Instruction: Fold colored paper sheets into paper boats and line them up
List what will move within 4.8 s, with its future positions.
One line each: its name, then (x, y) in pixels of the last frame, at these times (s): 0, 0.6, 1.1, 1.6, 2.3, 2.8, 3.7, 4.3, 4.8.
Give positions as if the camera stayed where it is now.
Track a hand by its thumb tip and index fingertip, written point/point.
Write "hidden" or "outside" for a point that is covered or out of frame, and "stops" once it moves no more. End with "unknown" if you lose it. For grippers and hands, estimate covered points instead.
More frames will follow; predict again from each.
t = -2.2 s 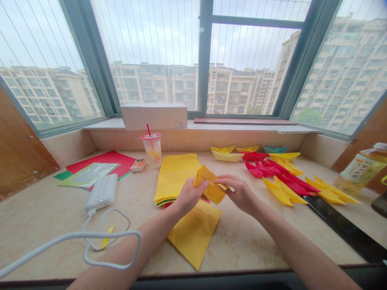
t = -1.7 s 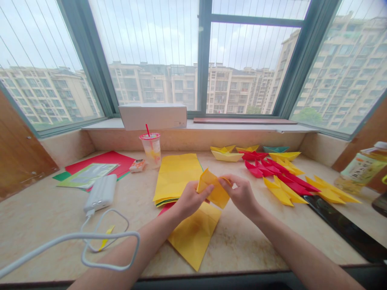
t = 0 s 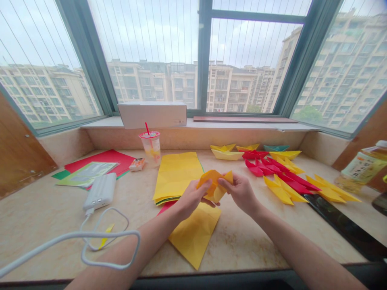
yellow folded paper boat: (215, 184) (217, 176) (217, 172) (215, 179) (209, 182) (205, 182) (213, 193) (209, 181) (208, 180)
left hand: (213, 182)/(220, 187) (214, 181)/(208, 170) (216, 184)/(212, 180) (204, 171)/(204, 175) (206, 175)/(205, 176) (202, 171)/(202, 175) (215, 187)/(215, 188) (208, 176)/(207, 178) (206, 175)/(204, 177)
right hand: (220, 179)/(220, 183) (226, 171)/(223, 176) (225, 171)/(226, 178) (213, 191)/(209, 192) (222, 180)/(216, 171) (219, 185)/(212, 174) (217, 182)/(216, 184) (219, 177)/(215, 174) (219, 181)/(218, 169)

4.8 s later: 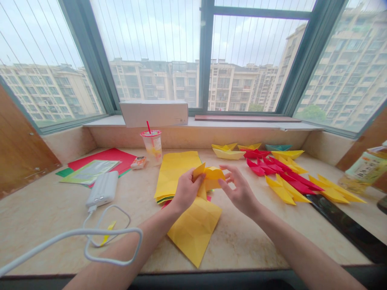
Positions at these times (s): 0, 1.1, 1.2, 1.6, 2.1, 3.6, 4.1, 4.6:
yellow folded paper boat: (209, 179) (213, 178) (212, 178) (212, 175) (214, 176) (211, 177) (216, 183) (220, 188)
left hand: (207, 174)/(205, 176) (214, 181)/(213, 177) (213, 180)/(212, 176) (211, 177)/(212, 179) (215, 180)/(217, 181) (212, 178)/(214, 182) (217, 185)/(221, 186) (218, 188)/(222, 195)
right hand: (221, 180)/(219, 168) (216, 185)/(216, 176) (216, 185)/(216, 173) (216, 184)/(215, 178) (218, 181)/(216, 177) (229, 176)/(224, 167) (227, 176)/(229, 162) (223, 177)/(221, 170)

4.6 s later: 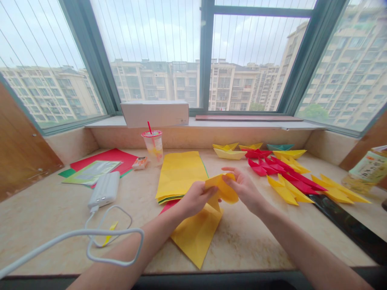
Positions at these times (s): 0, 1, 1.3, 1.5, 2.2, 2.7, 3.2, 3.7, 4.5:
yellow folded paper boat: (221, 188) (205, 179) (207, 178) (209, 179) (210, 183) (210, 184) (211, 183) (211, 184) (209, 180)
left hand: (220, 188)/(223, 195) (212, 177)/(214, 181) (213, 178)/(215, 183) (210, 177)/(212, 182) (203, 170)/(205, 171) (202, 169)/(207, 174) (205, 173)/(207, 170) (203, 171)/(206, 180) (196, 166)/(200, 167)
right hand: (224, 177)/(222, 170) (216, 188)/(209, 175) (215, 192)/(207, 177) (216, 192)/(208, 178) (220, 190)/(211, 182) (219, 192)/(209, 185) (219, 192)/(210, 184) (219, 192)/(209, 183) (218, 188)/(212, 182)

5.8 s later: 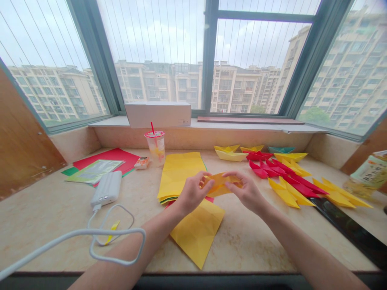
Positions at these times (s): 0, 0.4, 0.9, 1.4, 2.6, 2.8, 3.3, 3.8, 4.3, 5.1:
yellow folded paper boat: (218, 184) (219, 194) (227, 201) (216, 184) (220, 178) (218, 172) (220, 173) (222, 178) (221, 178) (215, 175)
left hand: (214, 181)/(213, 178) (222, 196)/(219, 200) (232, 200)/(226, 207) (224, 186)/(222, 183) (217, 187)/(219, 172) (217, 186)/(219, 174) (220, 185)/(223, 178) (219, 186)/(218, 192) (213, 180)/(207, 185) (206, 171)/(202, 176)
right hand: (226, 183)/(223, 178) (224, 183)/(222, 174) (233, 170)/(231, 167) (227, 172)/(229, 160) (220, 177)/(216, 177) (219, 180)/(215, 177) (221, 177)/(222, 173) (225, 175)/(226, 177) (230, 172)/(230, 177) (229, 174)/(227, 177)

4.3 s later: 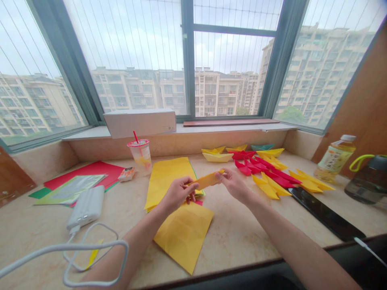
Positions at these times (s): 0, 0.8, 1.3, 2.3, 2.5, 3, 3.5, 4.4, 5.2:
yellow folded paper boat: (207, 180) (200, 179) (197, 180) (202, 182) (198, 183) (198, 185) (199, 186) (200, 186) (228, 172)
left hand: (200, 183)/(194, 189) (192, 175)/(189, 180) (186, 170)/(182, 177) (200, 185)/(197, 196) (202, 186)/(200, 187) (203, 188)/(201, 189) (204, 195)/(200, 178) (200, 182)/(196, 174) (194, 177)/(193, 175)
right hand: (215, 173)/(216, 179) (214, 175)/(214, 179) (214, 178)/(212, 185) (210, 184)/(207, 187) (209, 186)/(205, 184) (210, 188)/(206, 185) (208, 192)/(204, 188) (206, 194)/(204, 191) (226, 173)/(227, 171)

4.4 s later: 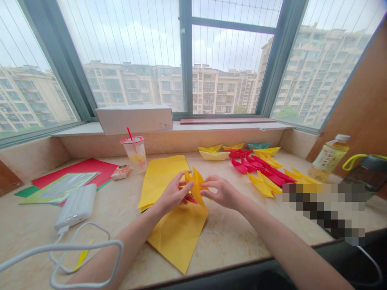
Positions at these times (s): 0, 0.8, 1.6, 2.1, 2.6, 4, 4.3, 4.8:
yellow folded paper boat: (195, 186) (224, 172) (225, 168) stops
yellow square paper sheet: (179, 233) (179, 233) (179, 233) (179, 233) (179, 233) (198, 190) (197, 185) (204, 185)
left hand: (195, 181)/(192, 173) (189, 176)/(188, 174) (192, 180)/(192, 178) (193, 183)/(194, 180) (187, 182)/(191, 177) (192, 179)/(192, 176) (190, 177)/(193, 173) (194, 180)/(200, 179)
right hand: (201, 194)/(199, 190) (222, 172)/(223, 171) (226, 173)/(222, 173) (222, 172)/(220, 170) (195, 211)/(191, 203) (214, 174)/(211, 167) (208, 180)/(207, 182) (211, 174)/(214, 170)

